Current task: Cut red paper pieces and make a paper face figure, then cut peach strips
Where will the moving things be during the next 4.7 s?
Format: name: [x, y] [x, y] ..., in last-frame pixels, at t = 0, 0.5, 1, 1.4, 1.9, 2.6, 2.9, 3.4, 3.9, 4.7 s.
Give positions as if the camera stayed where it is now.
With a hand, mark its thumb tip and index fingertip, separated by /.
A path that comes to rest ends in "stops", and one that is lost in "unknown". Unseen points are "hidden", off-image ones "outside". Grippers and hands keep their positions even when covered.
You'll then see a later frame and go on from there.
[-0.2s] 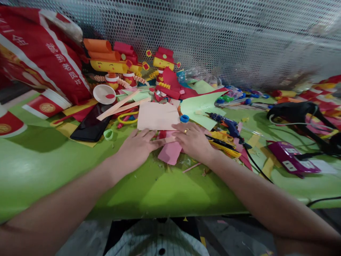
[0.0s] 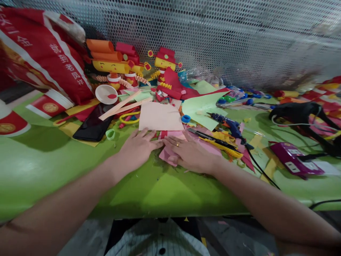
peach paper strip: [161, 142] [155, 143] [156, 143] [159, 140] [166, 136] [211, 121] [218, 124] [199, 130] [194, 127] [117, 98]
left hand: [146, 147]/[162, 144] [124, 150]/[142, 151] [134, 142]/[137, 145] [154, 141]/[147, 143] [155, 141]/[148, 143] [183, 139]/[177, 146] [184, 142]/[182, 150] [180, 146]/[171, 153] [169, 135]/[164, 142] [104, 106]/[102, 105]
right hand: [167, 157]/[162, 143] [178, 150]/[173, 146] [181, 146]/[173, 145] [180, 140]/[173, 142] [187, 132]/[179, 130] [183, 133]/[182, 135] [183, 135]/[179, 138] [214, 109]/[208, 120] [228, 104]/[212, 116] [181, 137]/[176, 137]

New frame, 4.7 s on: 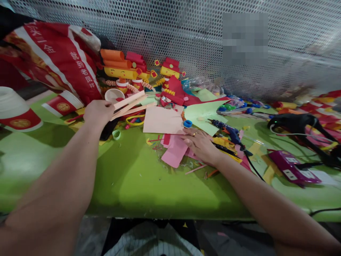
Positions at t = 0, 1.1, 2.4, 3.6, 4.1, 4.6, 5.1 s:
peach paper sheet: [163, 121] [167, 135] stops
left hand: [113, 107]/[110, 106] [160, 147]/[156, 152] [157, 147]/[152, 152] [160, 151]/[163, 155] [164, 150]/[163, 154] [161, 145]/[161, 150] [158, 143]/[161, 146]
right hand: [183, 140]/[178, 140] [183, 149]/[183, 145] [182, 146]/[186, 152] [185, 151]/[181, 153] [186, 150]/[182, 151] [187, 146]/[180, 148] [187, 147]/[176, 144]

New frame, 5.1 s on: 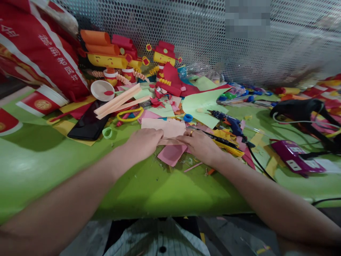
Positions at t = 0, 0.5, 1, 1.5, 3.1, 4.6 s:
left hand: [154, 141]/[157, 143] [153, 141]/[156, 144] [155, 146]/[157, 147] [150, 138]/[155, 143] [162, 147]/[163, 144] [160, 148]/[161, 140]
right hand: [185, 143]/[173, 140] [185, 142]/[180, 144] [185, 143]/[181, 144] [185, 138]/[178, 138] [170, 155]/[165, 140] [166, 162]/[163, 141]

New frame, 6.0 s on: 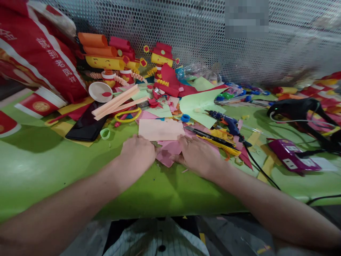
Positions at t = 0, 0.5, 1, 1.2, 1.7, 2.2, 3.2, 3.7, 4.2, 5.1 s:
peach paper sheet: [161, 130] [161, 129] [160, 130] [156, 131] stops
black and yellow cutter: [217, 141] [217, 141] [202, 134] [204, 135] [205, 135] [199, 131] [191, 133] [190, 136] [190, 136] [188, 138]
left hand: [156, 149]/[146, 150] [150, 141]/[147, 144] [158, 140]/[155, 142] [156, 141]/[150, 144] [151, 141]/[147, 146] [151, 138]/[153, 140] [153, 139]/[163, 140] stops
right hand: [169, 156]/[178, 141] [188, 142]/[178, 140] [193, 135]/[191, 131] [199, 140]/[201, 134] [209, 139]/[208, 138] [198, 136]/[193, 128] [196, 135]/[189, 129] [195, 137]/[187, 132] [196, 138]/[187, 134] [194, 140]/[186, 137]

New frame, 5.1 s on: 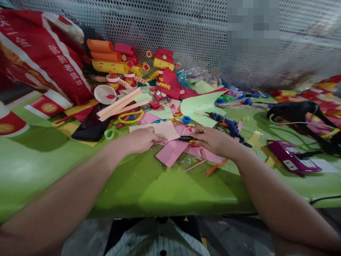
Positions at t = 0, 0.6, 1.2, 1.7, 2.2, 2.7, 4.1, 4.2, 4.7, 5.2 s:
black and yellow cutter: [189, 139] [187, 139] [185, 139] [184, 140] [184, 142] [181, 140] stops
left hand: [154, 141]/[165, 142] [155, 141]/[165, 142] [154, 143]/[166, 142] [156, 142]/[167, 142] [159, 143]/[168, 142] [164, 142]/[168, 142] [155, 144]/[163, 141] [156, 144]/[164, 141] [160, 143]/[166, 138] [163, 143]/[168, 136]
right hand: [195, 140]/[187, 138] [193, 141]/[185, 138] [191, 140]/[182, 136] [189, 141]/[181, 138] [189, 142]/[181, 139] [186, 140]/[178, 138] [188, 140]/[179, 137] [187, 140]/[179, 137] [190, 137]/[179, 134] [189, 137]/[179, 134]

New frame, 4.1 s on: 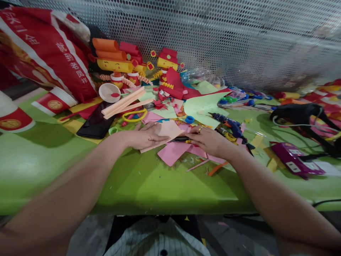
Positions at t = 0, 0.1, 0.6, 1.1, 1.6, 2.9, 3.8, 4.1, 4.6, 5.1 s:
peach paper sheet: [162, 133] [162, 133] [165, 132] [165, 131] [166, 131] [165, 133] [164, 133] [165, 132] [169, 126] [170, 127]
left hand: [158, 142]/[166, 139] [159, 142]/[167, 139] [164, 142]/[169, 137] [166, 141]/[171, 135] [168, 141]/[172, 135] [160, 141]/[168, 138] [151, 148]/[162, 143] [151, 146]/[162, 143] [162, 143]/[169, 135] [166, 148]/[170, 136]
right hand: [191, 139]/[182, 136] [190, 139]/[182, 136] [194, 137]/[182, 134] [192, 137]/[182, 134] [192, 138]/[181, 135] [185, 141]/[178, 137] [183, 143]/[177, 138] [182, 144]/[176, 137] [190, 137]/[182, 133] [188, 137]/[180, 135]

